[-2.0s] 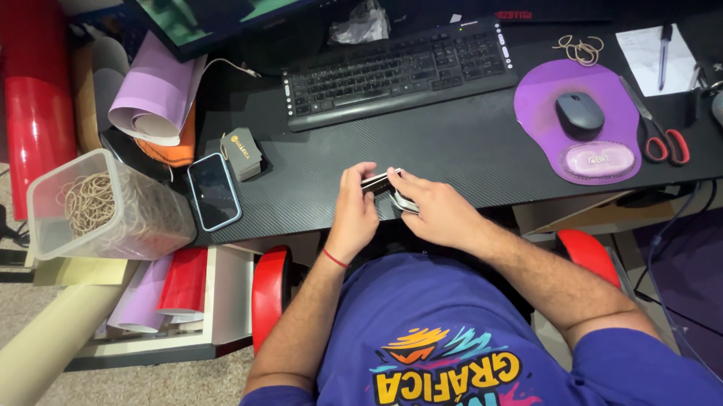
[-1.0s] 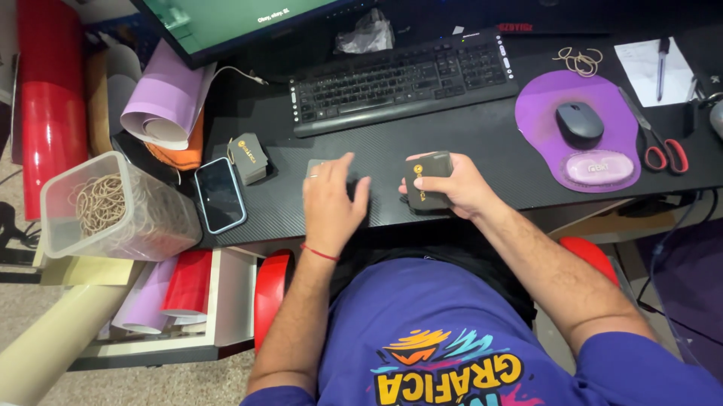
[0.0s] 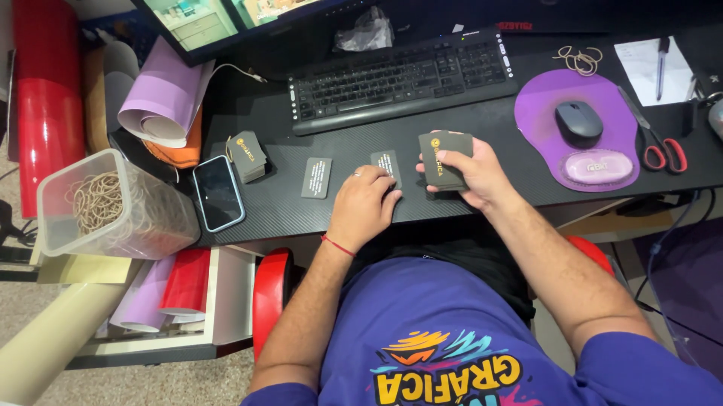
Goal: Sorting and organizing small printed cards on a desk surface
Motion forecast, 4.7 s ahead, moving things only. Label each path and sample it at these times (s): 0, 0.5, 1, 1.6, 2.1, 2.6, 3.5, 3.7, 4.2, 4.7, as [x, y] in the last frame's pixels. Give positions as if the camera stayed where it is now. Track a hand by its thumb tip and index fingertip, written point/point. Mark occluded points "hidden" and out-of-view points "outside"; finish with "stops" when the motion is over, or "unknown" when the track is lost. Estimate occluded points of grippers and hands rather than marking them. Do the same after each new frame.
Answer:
stack of black cards with gold logo: [446, 160] [431, 174] [438, 165] [438, 166] [429, 182] [432, 179] [434, 169] [430, 174] [425, 182] [435, 166]
left hand: [398, 192]/[394, 184] [404, 176]/[395, 157] [388, 166]/[383, 163] [388, 191]/[390, 186] [408, 186]/[395, 167] [397, 179]/[388, 168] [386, 191]/[388, 187] [391, 183]/[391, 175] [400, 182]/[386, 173] [375, 169]/[383, 165]
right hand: [433, 155]/[431, 136] [415, 177]/[419, 147] [423, 165]/[423, 146] [419, 169]/[424, 146] [410, 196]/[410, 162] [414, 187]/[410, 159] [418, 174]/[420, 152] [414, 186]/[417, 157] [410, 195]/[408, 164] [420, 169]/[421, 145]

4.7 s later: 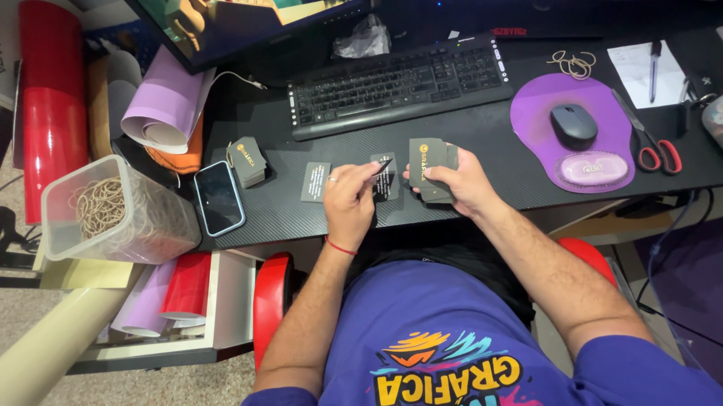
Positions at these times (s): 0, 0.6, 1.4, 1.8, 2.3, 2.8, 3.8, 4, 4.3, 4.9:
stack of black cards with gold logo: [433, 169] [430, 172] [424, 185] [426, 178] [430, 173] [423, 185] [432, 175] [431, 178] [426, 183] [432, 186]
left hand: [373, 173]/[381, 169] [388, 192]/[388, 185] [400, 187]/[386, 178] [381, 178]/[373, 171] [380, 191]/[384, 187] [403, 190]/[390, 173] [378, 193]/[382, 188] [386, 196]/[387, 192] [398, 186]/[389, 173] [371, 176]/[365, 161]
right hand: [418, 172]/[419, 149] [415, 178]/[416, 152] [408, 201]/[407, 173] [406, 185]/[406, 162] [412, 178]/[415, 154] [407, 200]/[408, 169] [415, 181]/[416, 154] [411, 183]/[413, 155] [410, 191]/[410, 161] [416, 186]/[408, 168]

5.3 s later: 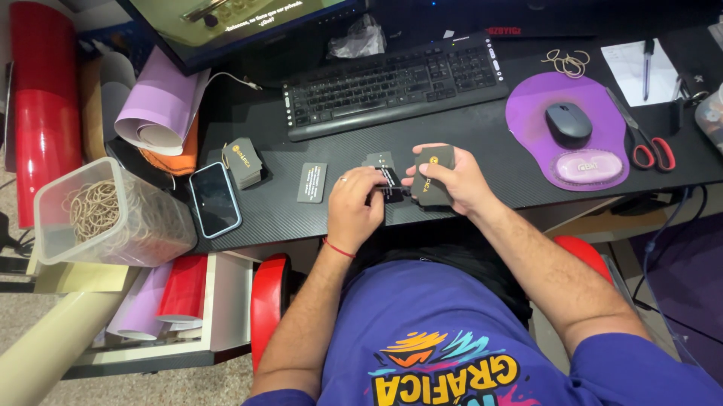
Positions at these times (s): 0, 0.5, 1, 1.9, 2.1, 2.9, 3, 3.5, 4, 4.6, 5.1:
stack of black cards with gold logo: [434, 175] [429, 180] [420, 189] [432, 182] [430, 179] [423, 185] [421, 185] [429, 183] [428, 179] [423, 185] [432, 177]
left hand: [377, 184]/[388, 183] [390, 195]/[391, 186] [413, 210]/[397, 179] [371, 180]/[375, 182] [371, 185]/[380, 182] [400, 192]/[395, 180] [397, 190]/[392, 184] [368, 177]/[367, 182] [398, 194]/[390, 196] [399, 193]/[393, 185] [371, 177]/[373, 173]
right hand: [418, 171]/[413, 152] [411, 180]/[409, 160] [403, 199]/[404, 175] [428, 176]/[413, 158] [420, 177]/[411, 156] [405, 196]/[408, 164] [403, 198]/[406, 167] [404, 184]/[407, 164] [415, 181]/[411, 156] [404, 195]/[407, 166] [410, 172]/[412, 157]

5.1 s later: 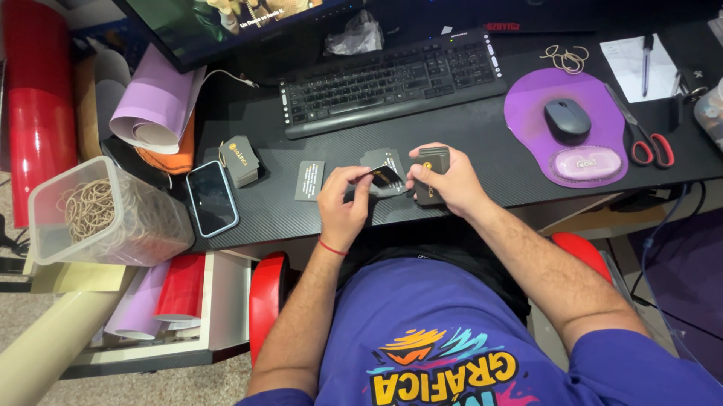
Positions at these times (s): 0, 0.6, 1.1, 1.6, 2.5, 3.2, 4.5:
small pile of black cards with white text: [383, 170] [388, 168] [388, 175] [394, 212] [379, 201] [384, 192] [401, 201]
left hand: [368, 175]/[371, 171] [393, 191]/[389, 178] [412, 196]/[406, 160] [406, 220]/[412, 211] [404, 213]/[383, 204] [397, 207]/[393, 197] [426, 219]/[398, 152]
right hand: [408, 169]/[410, 154] [425, 153]/[421, 145] [426, 155]/[422, 146] [423, 157]/[419, 147] [420, 161]/[416, 152] [417, 165]/[412, 155] [407, 201]/[406, 178]

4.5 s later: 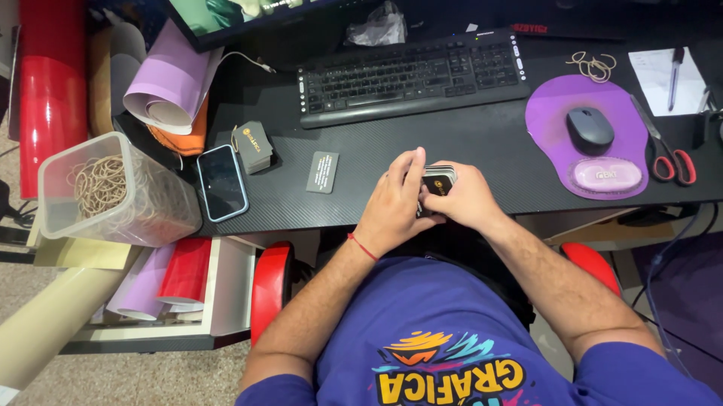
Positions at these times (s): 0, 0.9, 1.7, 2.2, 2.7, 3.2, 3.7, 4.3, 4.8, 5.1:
stack of black cards with gold logo: [438, 184] [445, 175] [448, 178] [445, 179] [441, 182] [453, 171] stops
small pile of black cards with white text: [420, 201] [413, 187] [383, 176] [354, 166] [348, 159] stops
small pile of black cards with white text: hidden hidden hidden hidden [418, 173] [400, 164] [410, 163] stops
left hand: [441, 219]/[420, 149] [337, 166]/[307, 149] [389, 195]/[388, 137] [383, 182]/[369, 128] [428, 178]/[425, 160] [391, 157]/[402, 154] [412, 180]/[414, 172] [413, 164]/[414, 156] [390, 162]/[403, 157] [411, 184]/[408, 179]
right hand: [421, 200]/[422, 176] [424, 188]/[422, 174] [430, 176]/[426, 166] [427, 185]/[425, 163] [422, 191]/[426, 172] [438, 167]/[433, 149] [420, 181]/[428, 155] [440, 168]/[434, 157] [435, 170]/[434, 150] [425, 174]/[430, 150]

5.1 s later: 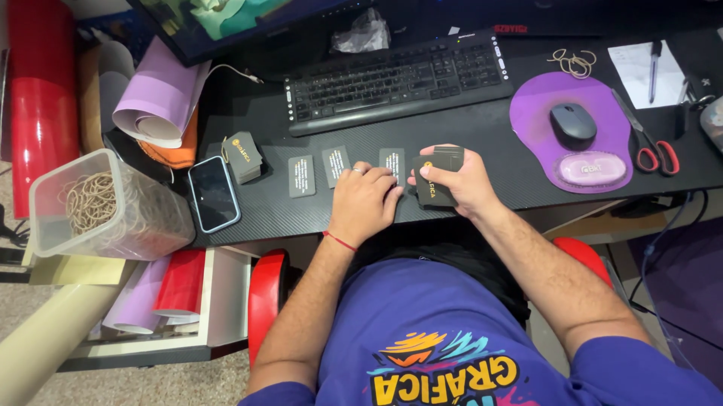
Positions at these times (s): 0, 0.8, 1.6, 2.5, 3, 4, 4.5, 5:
stack of black cards with gold logo: [438, 176] [432, 181] [435, 176] [427, 185] [430, 178] [426, 185] [428, 183] [433, 177]
left hand: [399, 187]/[396, 182] [401, 168]/[390, 159] [402, 178]/[394, 180] [407, 186]/[395, 162] [372, 167]/[378, 169] [407, 187]/[397, 176] [382, 165]/[377, 159] [382, 179]/[390, 173]
right hand: [412, 176]/[417, 152] [416, 180]/[416, 161] [415, 176]/[421, 152] [415, 191]/[411, 172] [409, 182]/[412, 162] [409, 197]/[412, 172] [407, 188]/[404, 165] [410, 177]/[417, 155]

